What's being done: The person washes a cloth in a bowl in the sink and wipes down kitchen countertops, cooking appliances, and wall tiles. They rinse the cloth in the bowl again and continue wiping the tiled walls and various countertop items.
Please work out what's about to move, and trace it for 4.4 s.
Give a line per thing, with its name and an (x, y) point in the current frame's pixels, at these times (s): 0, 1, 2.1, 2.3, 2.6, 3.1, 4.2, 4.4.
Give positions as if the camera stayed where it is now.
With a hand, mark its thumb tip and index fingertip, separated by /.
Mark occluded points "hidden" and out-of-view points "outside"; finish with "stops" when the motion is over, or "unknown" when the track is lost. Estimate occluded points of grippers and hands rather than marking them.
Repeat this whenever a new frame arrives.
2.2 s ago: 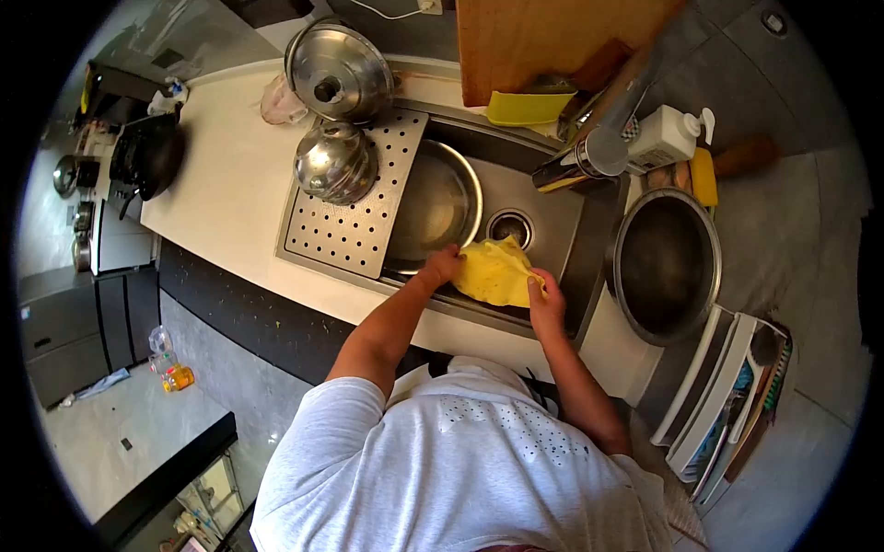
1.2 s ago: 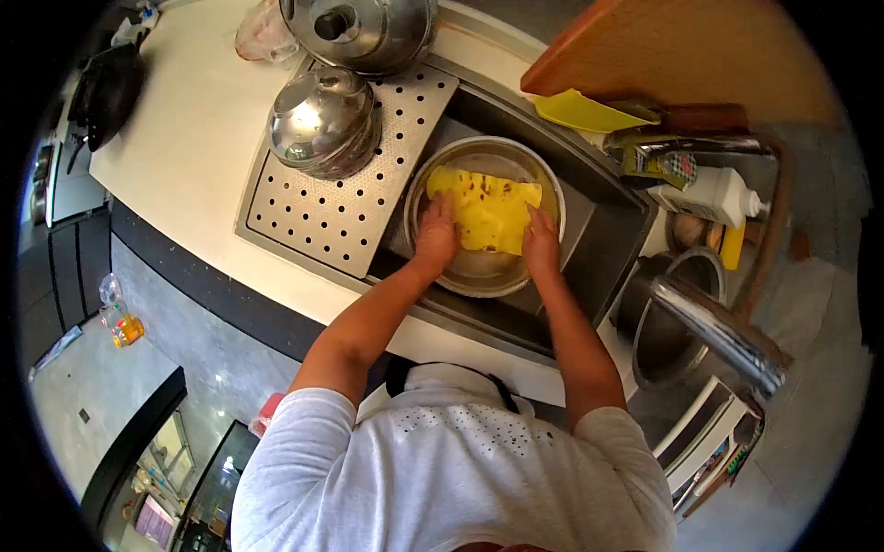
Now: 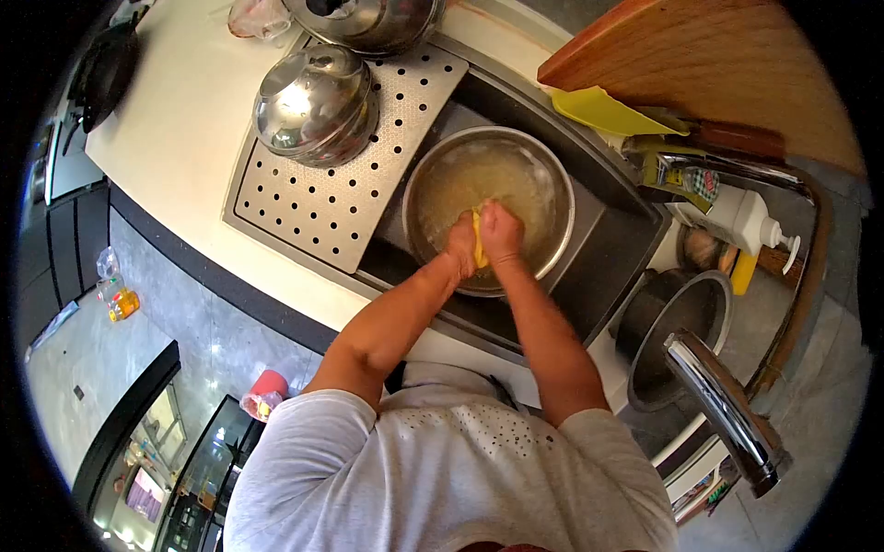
yellow cleaning cloth: (478, 239) (454, 224) (465, 215) (453, 237) (474, 248) (479, 219) (464, 220) (475, 238)
left hand: (471, 203)/(490, 210) (453, 189)/(468, 196) (446, 191)/(457, 199) (451, 194)/(469, 210) (473, 213)/(490, 224) (422, 188)/(465, 190) (458, 204)/(478, 216) (459, 206)/(483, 212)
right hand: (484, 200)/(485, 205) (421, 258)/(433, 257) (472, 230)/(473, 217) (419, 270)/(426, 262) (486, 195)/(489, 209) (460, 260)/(460, 227) (433, 234)/(446, 241) (489, 200)/(489, 209)

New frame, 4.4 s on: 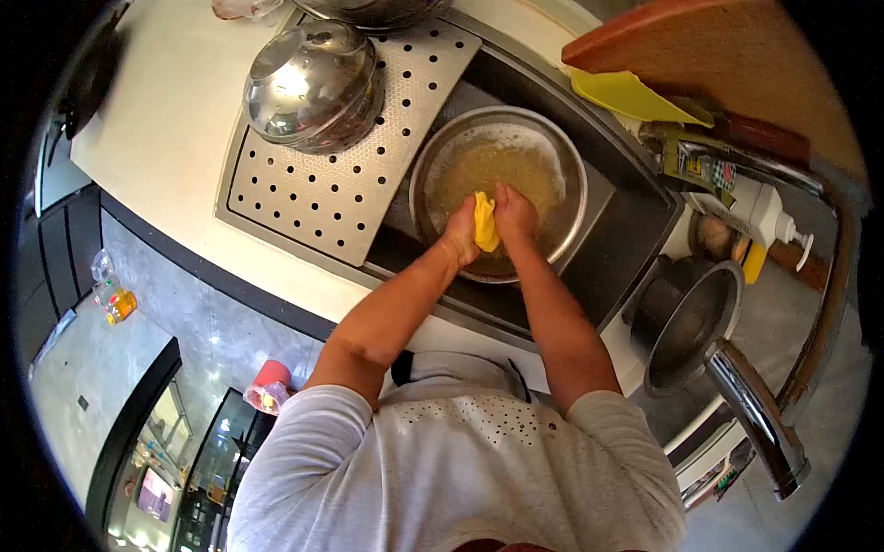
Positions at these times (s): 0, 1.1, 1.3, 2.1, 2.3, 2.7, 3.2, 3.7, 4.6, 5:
yellow cleaning cloth: (485, 222) (468, 185) (484, 207) (469, 232) (499, 232) (513, 265) (510, 247) (552, 307) (448, 278) (175, 318)
left hand: (468, 189)/(493, 195) (469, 188)/(487, 194) (455, 177)/(482, 178) (472, 205)/(475, 208) (499, 226)/(512, 233) (526, 271)/(517, 276) (523, 257)/(528, 274) (568, 347)/(559, 356) (441, 317)/(419, 284) (156, 309)/(166, 300)
right hand: (499, 182)/(499, 192) (452, 186)/(461, 196) (512, 171)/(515, 179) (492, 252)/(497, 238) (521, 217)/(513, 204) (507, 227)/(502, 218) (536, 212)/(507, 195) (543, 229)/(523, 212) (467, 248)/(451, 271) (187, 338)/(173, 304)

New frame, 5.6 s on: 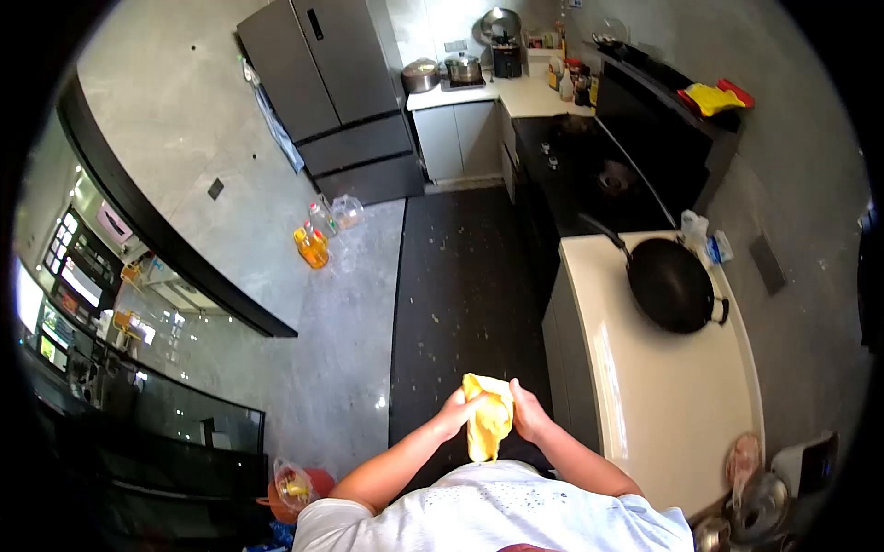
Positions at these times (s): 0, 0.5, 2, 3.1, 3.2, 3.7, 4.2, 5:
yellow cleaning cloth: (488, 413) (460, 241) (471, 98) (501, 86) (497, 84) (493, 83) (491, 82) (492, 57)
left hand: (486, 392)/(489, 384) (433, 247)/(431, 257) (471, 90)/(478, 93) (433, 102)/(435, 104) (434, 105)/(436, 107) (440, 108)/(442, 111) (441, 91)/(439, 96) (446, 69)/(444, 65)
right hand: (513, 376)/(491, 386) (463, 226)/(454, 234) (473, 100)/(465, 100) (495, 87)/(498, 83) (491, 85)/(493, 81) (487, 82)/(487, 81) (486, 81)/(487, 81) (492, 56)/(492, 56)

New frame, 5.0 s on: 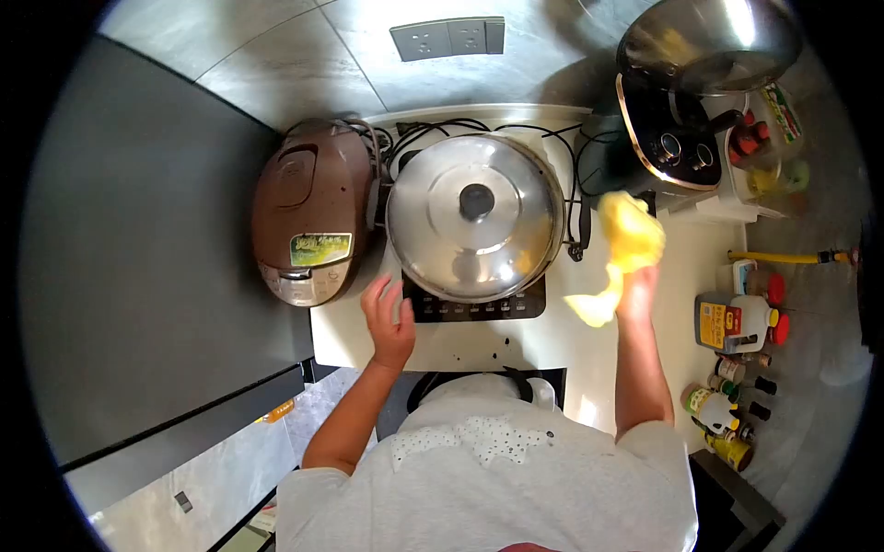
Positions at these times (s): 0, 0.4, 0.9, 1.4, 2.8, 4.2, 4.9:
yellow cleaning cloth: (624, 248) (457, 159) (480, 169) (546, 222) (425, 266) (308, 237) (320, 218)
left hand: (406, 297)/(395, 275) (445, 263)/(437, 225) (490, 204)/(480, 168) (504, 207)/(497, 167) (328, 297)/(332, 288) (279, 313)/(261, 302) (306, 305)/(296, 297)
right hand: (626, 247)/(624, 224) (432, 155)/(421, 130) (458, 158)/(444, 141) (509, 264)/(515, 225) (462, 235)/(433, 219) (294, 227)/(312, 180) (311, 192)/(320, 159)

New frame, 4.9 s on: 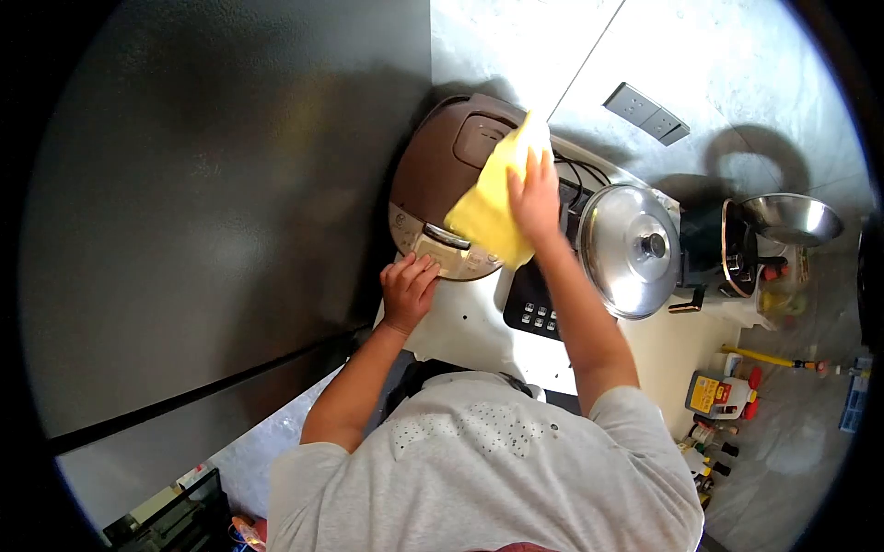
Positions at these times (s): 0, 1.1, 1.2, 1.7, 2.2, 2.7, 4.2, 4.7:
yellow cleaning cloth: (503, 197) (478, 142) (477, 143) (452, 170) (437, 231) (458, 257) (487, 231) (510, 157)
left hand: (434, 274)/(437, 262) (433, 280)/(439, 264) (434, 278)/(439, 264) (435, 286)/(439, 265) (424, 290)/(432, 270) (391, 336)/(395, 321) (446, 194)/(443, 164) (457, 203)/(456, 173)
right hand: (509, 170)/(533, 147) (462, 116)/(490, 97) (450, 116)/(473, 94) (416, 162)/(424, 124) (429, 250)/(399, 233) (465, 291)/(436, 266) (485, 254)/(493, 218) (509, 112)/(528, 108)

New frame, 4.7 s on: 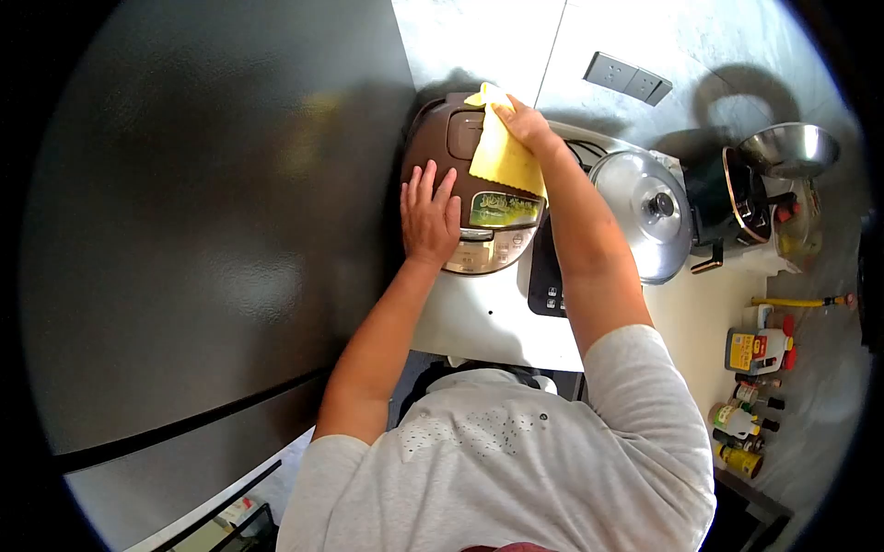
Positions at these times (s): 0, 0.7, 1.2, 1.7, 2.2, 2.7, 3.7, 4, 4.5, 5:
yellow cleaning cloth: (504, 146) (501, 233) (512, 224) (496, 239) (508, 213) (505, 217) (520, 215) (512, 266) (463, 316) (441, 322)
left hand: (459, 197)/(453, 169) (453, 195)/(451, 169) (445, 189)/(447, 168) (453, 191)/(451, 168) (449, 193)/(450, 169) (443, 191)/(450, 171) (459, 183)/(445, 168) (457, 188)/(446, 169) (440, 192)/(446, 172) (431, 192)/(443, 174)
right hand: (493, 103)/(512, 96) (506, 264)/(514, 225) (521, 241)/(531, 209) (497, 268)/(510, 233) (513, 225)/(530, 199) (500, 250)/(511, 216) (529, 224)/(533, 201) (527, 253)/(518, 241) (475, 321)/(458, 318) (455, 336)/(451, 317)

